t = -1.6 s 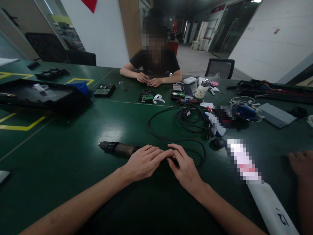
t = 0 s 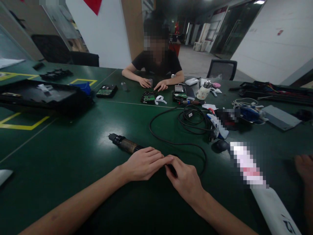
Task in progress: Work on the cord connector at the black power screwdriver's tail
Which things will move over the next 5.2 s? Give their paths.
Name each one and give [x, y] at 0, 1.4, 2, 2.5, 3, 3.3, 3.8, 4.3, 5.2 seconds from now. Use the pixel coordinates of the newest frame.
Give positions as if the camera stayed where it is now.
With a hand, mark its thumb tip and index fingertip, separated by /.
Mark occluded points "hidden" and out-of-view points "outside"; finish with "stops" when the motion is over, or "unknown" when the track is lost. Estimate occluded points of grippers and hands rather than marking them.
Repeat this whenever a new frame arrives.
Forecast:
black corded power screwdriver: [132, 148] [128, 149] [129, 150] [129, 150] [129, 150] [129, 150] [130, 151] [129, 151] [122, 157]
small black and red hand screwdriver: [173, 170] [177, 165] [177, 165] [177, 165] [177, 165] [173, 166] [142, 184] [97, 211] [155, 181]
left hand: [160, 167]/[172, 158] [165, 160]/[166, 154] [165, 161]/[167, 156] [165, 160]/[165, 154] [165, 162]/[168, 156] [165, 160]/[166, 155] [165, 161]/[167, 156] [165, 161]/[166, 156] [159, 167]/[162, 161]
right hand: [168, 166]/[165, 160] [171, 162]/[168, 157] [171, 162]/[169, 157] [171, 162]/[169, 158] [171, 162]/[168, 158] [172, 163]/[170, 154] unknown

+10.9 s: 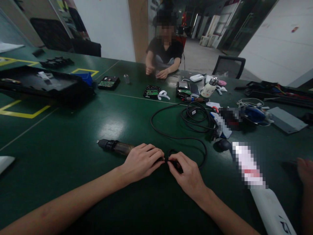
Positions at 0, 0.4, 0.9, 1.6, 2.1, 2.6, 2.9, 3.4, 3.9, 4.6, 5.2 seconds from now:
black corded power screwdriver: [125, 149] [125, 149] [125, 149] [126, 149] [125, 149] [128, 147] [130, 147] [128, 147] [111, 171] [95, 198] [94, 206]
small black and red hand screwdriver: [177, 166] [177, 166] [178, 166] [178, 165] [178, 166] [177, 168] [170, 162] [172, 166] [171, 190] [168, 223] [167, 229]
left hand: [162, 161]/[163, 156] [162, 162]/[164, 156] [162, 161]/[165, 156] [162, 161]/[165, 155] [162, 161]/[164, 156] [162, 163]/[164, 157] [159, 162]/[163, 158] [159, 163]/[163, 157] [154, 185]/[155, 178] [149, 214]/[151, 202] [149, 222]/[152, 208]
right hand: [170, 162]/[169, 161] [171, 162]/[168, 161] [171, 162]/[169, 161] [172, 162]/[170, 161] [171, 162]/[169, 161] [171, 163]/[168, 162] [172, 163]/[168, 161] [171, 164]/[168, 162] [164, 187]/[162, 182] [159, 222]/[157, 217] [159, 228]/[157, 223]

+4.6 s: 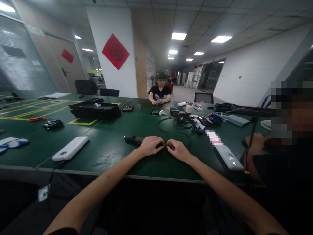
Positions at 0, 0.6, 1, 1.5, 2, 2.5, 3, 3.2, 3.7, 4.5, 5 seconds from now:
black corded power screwdriver: [140, 140] [141, 142] [142, 142] [142, 141] [142, 142] [142, 142] [142, 142] [142, 140] [117, 133] [125, 135] [140, 136]
small black and red hand screwdriver: [172, 147] [172, 148] [172, 148] [172, 147] [171, 147] [171, 147] [172, 147] [171, 147] [176, 143] [173, 147] [171, 150]
left hand: [163, 147]/[164, 144] [164, 148]/[164, 146] [164, 148]/[168, 144] [164, 147]/[169, 140] [163, 147]/[169, 140] [164, 147]/[169, 139] [165, 147]/[167, 144] [166, 147]/[166, 146] [140, 131]/[139, 127] [150, 140]/[150, 135] [152, 139]/[157, 136]
right hand: [168, 147]/[167, 146] [168, 148]/[167, 147] [168, 149]/[167, 147] [169, 148]/[168, 147] [169, 147]/[168, 146] [169, 147]/[168, 146] [169, 147]/[168, 146] [169, 146]/[168, 145] [174, 142]/[172, 137] [170, 147]/[168, 144] [167, 152]/[168, 150]

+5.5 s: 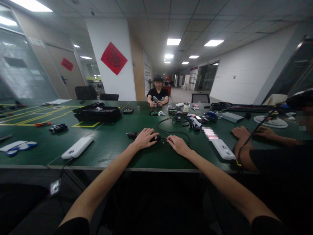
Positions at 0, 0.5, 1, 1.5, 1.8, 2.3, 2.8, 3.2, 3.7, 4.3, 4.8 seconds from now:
left hand: [157, 141]/[161, 134] [163, 141]/[163, 139] [163, 143]/[163, 141] [162, 139]/[163, 138] stops

